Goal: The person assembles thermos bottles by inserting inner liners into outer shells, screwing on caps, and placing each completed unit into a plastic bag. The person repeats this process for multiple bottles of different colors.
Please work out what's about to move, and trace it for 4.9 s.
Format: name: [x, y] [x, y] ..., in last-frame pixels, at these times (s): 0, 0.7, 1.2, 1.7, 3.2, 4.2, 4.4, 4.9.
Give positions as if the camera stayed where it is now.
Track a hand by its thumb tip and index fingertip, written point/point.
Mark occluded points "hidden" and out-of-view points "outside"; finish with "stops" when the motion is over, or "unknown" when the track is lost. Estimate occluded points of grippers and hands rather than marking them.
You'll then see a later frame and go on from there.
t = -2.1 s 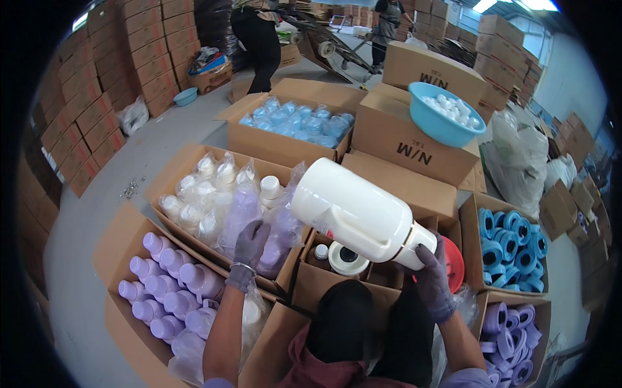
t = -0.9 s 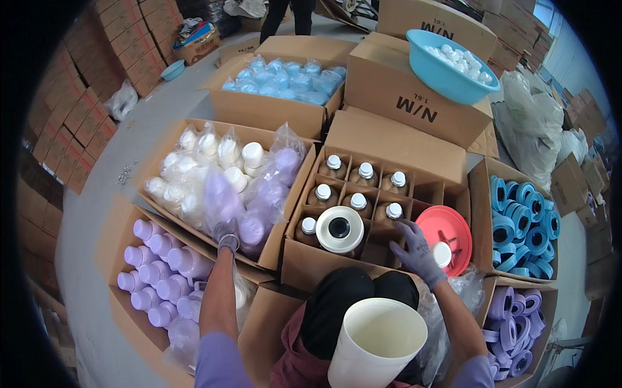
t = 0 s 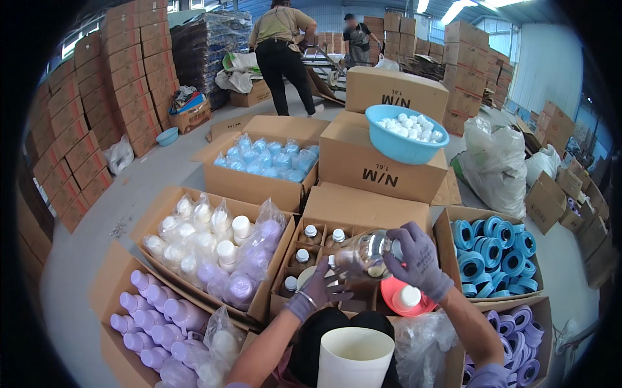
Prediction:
white thermos shell: [356, 361] [356, 361] outside [302, 373] [351, 387] [345, 377] stops
silver glass liner: [367, 252] [349, 313] [342, 332] [332, 359] [361, 371] [356, 367] stops
white base ring with black center: [309, 279] [309, 279] [309, 279] [309, 279] [309, 279] [321, 284] [321, 273] [358, 308]
left hand: [319, 257]/[338, 259] [351, 311]/[359, 275] [264, 375]/[260, 350] outside/[346, 344] [348, 370]/[356, 351] [294, 291]/[285, 277] [323, 283]/[320, 263] [346, 330]/[355, 288]
right hand: [386, 258]/[391, 237] [393, 349]/[395, 328] outside [316, 376]/[319, 327] outside [322, 287]/[308, 280] [326, 284]/[323, 259] [372, 296]/[358, 317]

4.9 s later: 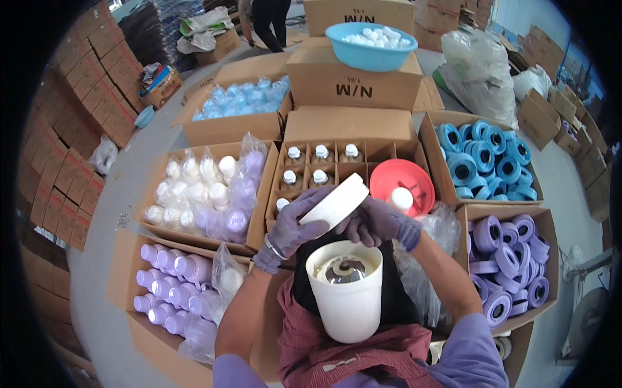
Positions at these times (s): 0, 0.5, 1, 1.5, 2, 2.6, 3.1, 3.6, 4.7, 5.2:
white thermos shell: [347, 296] [347, 306] [343, 294] [380, 316] [379, 288] [378, 278] [368, 292] [370, 267] [337, 163] [296, 169]
white cup cap: [399, 201] [399, 201] [399, 201] [399, 201] [399, 201] [399, 201] [399, 201] [399, 201] [391, 220] [357, 256]
white base ring with black center: [335, 205] [347, 261] [349, 258] [431, 308] [442, 293] [440, 284] [433, 281] [435, 268] [321, 107] [273, 95]
left hand: [331, 233]/[333, 189] [334, 303]/[350, 263] [337, 254]/[341, 237] [340, 316]/[347, 304] [362, 282]/[371, 273] [355, 285]/[371, 274] [346, 279]/[357, 266] [354, 291]/[373, 280] [360, 206]/[340, 182] [320, 218]/[312, 195]
right hand: [354, 197]/[345, 222] [358, 245]/[344, 236] [366, 286]/[354, 259] [423, 273]/[424, 271] [438, 255]/[429, 245] [436, 247]/[414, 246] [435, 246]/[421, 228] [440, 239]/[417, 233] [374, 232]/[405, 205] [393, 239]/[356, 224]

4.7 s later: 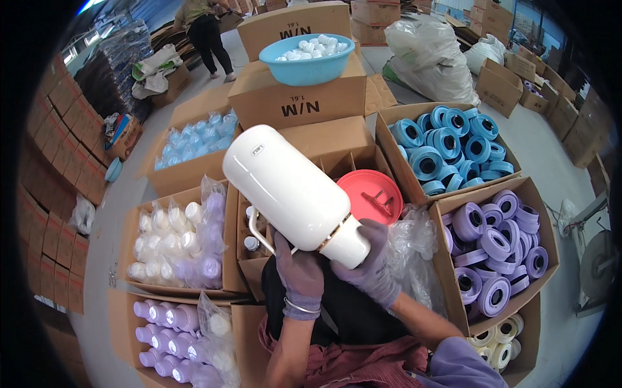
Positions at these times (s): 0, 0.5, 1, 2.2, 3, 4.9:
white thermos shell: [290, 192] [252, 206] [235, 270] [275, 276] [339, 328] [339, 328]
white cup cap: [348, 245] [322, 290] hidden hidden [317, 274] [317, 274]
white base ring with black center: [249, 147] [204, 144] [236, 230] [324, 269] hidden hidden
red-handled pronged wrench: [379, 203] [379, 203] [371, 200] [343, 254] [375, 202] [376, 203]
clear plastic bag: hidden hidden hidden hidden [202, 247] [280, 220]
left hand: [313, 238]/[287, 218] [281, 254]/[268, 233] [211, 267]/[221, 261] [218, 273]/[224, 268] [214, 258]/[211, 247] [268, 242]/[270, 234]
right hand: [335, 260]/[360, 227] [354, 265]/[313, 257] [358, 197]/[364, 193] [332, 248]/[332, 265] [392, 216]/[387, 208] [321, 216]/[325, 204]

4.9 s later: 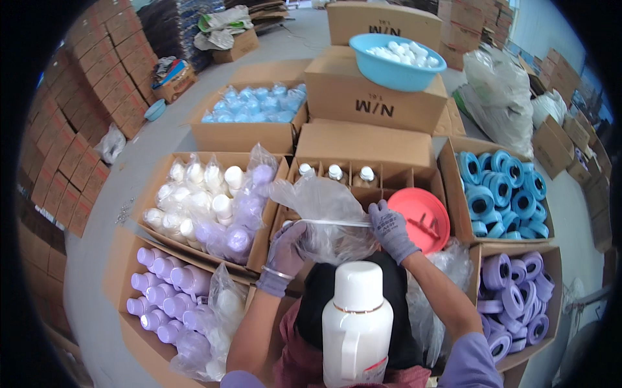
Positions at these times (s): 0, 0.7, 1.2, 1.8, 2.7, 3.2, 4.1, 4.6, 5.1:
white thermos shell: [357, 341] [358, 343] [254, 341] [218, 301] [201, 294] stops
white cup cap: [359, 285] [358, 282] [191, 342] [210, 289] [194, 287] stops
clear plastic bag: [326, 215] [380, 311] [243, 346] [211, 296] [199, 293] stops
purple thermos shell: [194, 281] [194, 281] [194, 281] [194, 281] [282, 262] [360, 305] [353, 312] stops
purple cup cap: [181, 276] [181, 276] [181, 276] [181, 276] [298, 337] [258, 277] [412, 230] stops
silver glass liner: [324, 238] [324, 238] [324, 238] [324, 238] [324, 238] [324, 238] [322, 237] [329, 210] [325, 278]
left hand: [314, 237]/[317, 230] [339, 343]/[327, 333] [237, 371]/[241, 359] [215, 300]/[215, 302] [285, 370]/[309, 369] [239, 278]/[243, 264] [289, 234]/[292, 224] [288, 196]/[315, 192] [334, 279]/[334, 246]
right hand: [367, 223]/[375, 214] outside/[387, 387] [313, 352]/[298, 341] [298, 318]/[281, 306] [340, 197]/[295, 208] [382, 260]/[362, 247] [317, 241]/[315, 236] [335, 255]/[340, 228] [379, 343]/[386, 317]

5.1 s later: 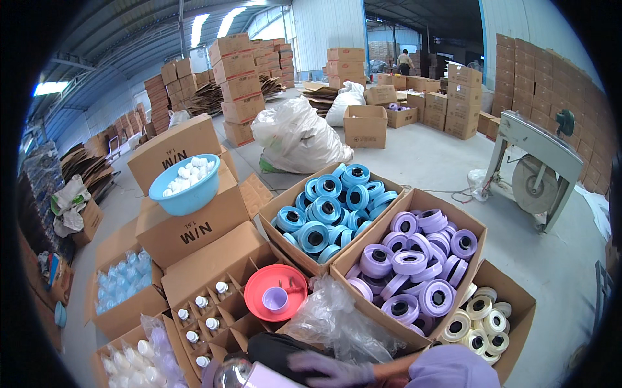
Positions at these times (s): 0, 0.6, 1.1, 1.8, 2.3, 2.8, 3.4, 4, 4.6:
purple thermos shell: [270, 378] outside outside outside outside outside outside outside [316, 379]
silver glass liner: [233, 373] outside [239, 375] [255, 378] [263, 379] [263, 379] hidden hidden hidden
purple base ring with black center: hidden hidden [364, 308] [416, 259] [237, 307] [200, 327] [245, 371] [277, 383] [331, 347]
left hand: [239, 370]/[227, 350] outside outside [275, 366]/[273, 364] [220, 322]/[239, 305] [191, 335]/[197, 320] outside/[248, 368] [272, 376]/[269, 361] outside
right hand: [313, 387]/[296, 369] outside outside/[202, 364] [413, 276]/[408, 254] [259, 302]/[244, 277] [223, 336]/[211, 309] [256, 343]/[247, 347] outside/[278, 387] [321, 330]/[310, 336]

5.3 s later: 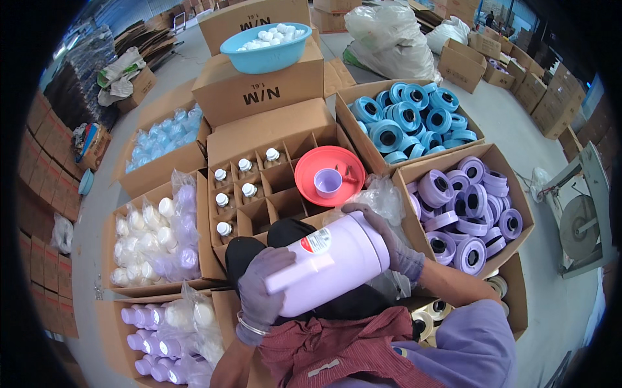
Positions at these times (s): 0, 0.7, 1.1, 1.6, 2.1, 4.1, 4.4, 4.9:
red-handled pronged wrench: [348, 175] [348, 175] [348, 175] [343, 180] [370, 243] hidden hidden [327, 181]
purple thermos shell: [326, 265] [340, 273] [311, 314] [306, 314] [335, 317] [250, 267] [221, 246] [275, 293]
purple cup cap: [328, 181] [328, 181] [328, 181] [328, 181] [328, 181] hidden [296, 182] [262, 200]
purple base ring with black center: [371, 240] [374, 236] [305, 270] [295, 273] [342, 273] [184, 246] [218, 296] [285, 365]
left hand: [281, 273]/[288, 260] [293, 282]/[293, 269] [274, 292]/[260, 268] [274, 250]/[296, 249] [318, 263]/[320, 257] [224, 294]/[229, 302] [219, 277]/[219, 288] [231, 272]/[220, 253]
right hand: [358, 219]/[339, 213] [366, 224]/[348, 211] [307, 259]/[304, 244] [342, 179]/[342, 175] [360, 245]/[362, 259] [305, 179]/[292, 174] [295, 194]/[290, 159] [257, 204]/[241, 198]

